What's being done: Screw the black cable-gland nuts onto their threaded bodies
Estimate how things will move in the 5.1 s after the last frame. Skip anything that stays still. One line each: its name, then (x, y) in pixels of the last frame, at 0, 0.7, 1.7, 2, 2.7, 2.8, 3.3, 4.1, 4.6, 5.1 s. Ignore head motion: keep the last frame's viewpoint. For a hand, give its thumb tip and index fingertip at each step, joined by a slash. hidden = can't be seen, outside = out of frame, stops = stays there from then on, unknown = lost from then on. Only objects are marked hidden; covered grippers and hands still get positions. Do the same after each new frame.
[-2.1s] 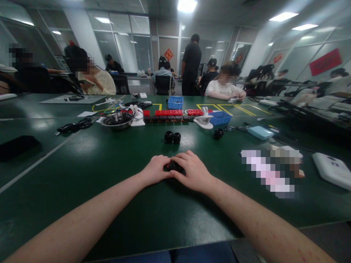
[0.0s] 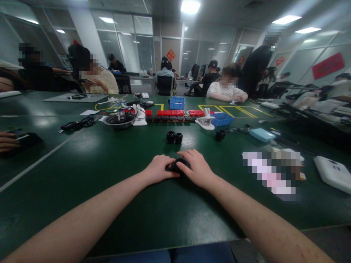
right hand: (177, 163)/(178, 155) (177, 167)/(177, 160) (175, 169)/(174, 161) (173, 171)/(172, 163) (171, 175)/(168, 170) (171, 177)/(168, 174) (172, 176)/(180, 182) (182, 156)/(182, 151) (180, 162)/(179, 149) (177, 165)/(177, 161)

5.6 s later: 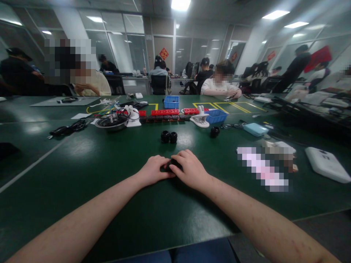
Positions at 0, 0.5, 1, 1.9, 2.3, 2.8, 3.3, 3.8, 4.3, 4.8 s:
right hand: (170, 166)/(171, 161) (169, 164)/(170, 161) (166, 169)/(165, 166) (177, 156)/(178, 162) (173, 161)/(174, 153) (170, 169)/(171, 161) (171, 169)/(171, 161) (170, 168)/(172, 161) (166, 173)/(167, 164) (161, 183)/(169, 180)

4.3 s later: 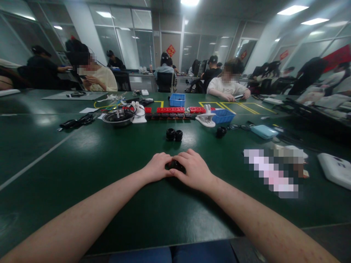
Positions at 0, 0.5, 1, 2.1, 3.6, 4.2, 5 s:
right hand: (171, 171)/(172, 162) (166, 180)/(174, 178) (172, 175)/(180, 181) (178, 161)/(179, 155) (177, 166)/(178, 160) (174, 166)/(176, 160) (167, 177)/(170, 174)

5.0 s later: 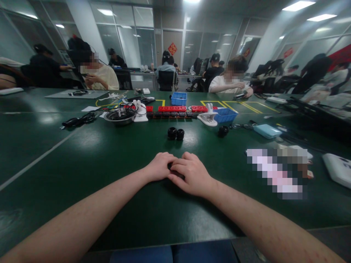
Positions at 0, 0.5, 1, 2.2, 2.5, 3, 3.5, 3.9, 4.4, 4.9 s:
right hand: (169, 176)/(172, 173) (175, 172)/(183, 178) (183, 156)/(184, 156) (179, 162)/(181, 161) (179, 162)/(181, 161) (177, 164)/(178, 162) (173, 173)/(170, 171) (174, 174)/(180, 182) (184, 156)/(187, 164) (182, 157)/(182, 155)

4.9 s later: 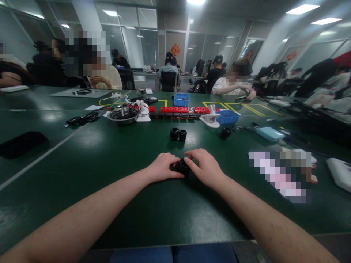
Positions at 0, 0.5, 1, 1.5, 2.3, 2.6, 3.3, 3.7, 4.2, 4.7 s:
left hand: (184, 177)/(178, 169) (184, 176)/(178, 169) (185, 177)/(177, 169) (185, 177)/(177, 169) (180, 173)/(177, 168) (179, 172)/(176, 169) (184, 177)/(177, 169) stops
right hand: (185, 158)/(185, 156) (181, 166)/(182, 161) (183, 163)/(182, 161) (183, 162)/(182, 161) (174, 171)/(173, 166) (176, 176)/(179, 181) (185, 158)/(187, 158) (184, 161)/(187, 159) (182, 165)/(185, 161) (181, 165)/(184, 162)

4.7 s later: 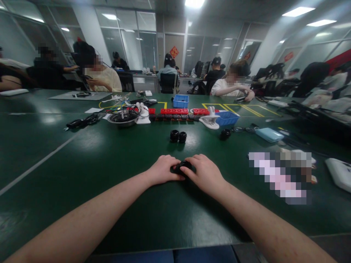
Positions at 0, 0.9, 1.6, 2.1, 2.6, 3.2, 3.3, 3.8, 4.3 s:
left hand: (185, 179)/(179, 171) (184, 178)/(176, 171) (179, 175)/(175, 171) (179, 174)/(176, 172) (184, 180)/(176, 172) stops
right hand: (182, 167)/(184, 165) (183, 165)/(184, 165) (173, 171)/(176, 167) (173, 180)/(178, 184) (188, 159)/(191, 166) (187, 158)/(187, 157) (184, 161)/(186, 157) (180, 167)/(184, 162) (183, 166)/(185, 163)

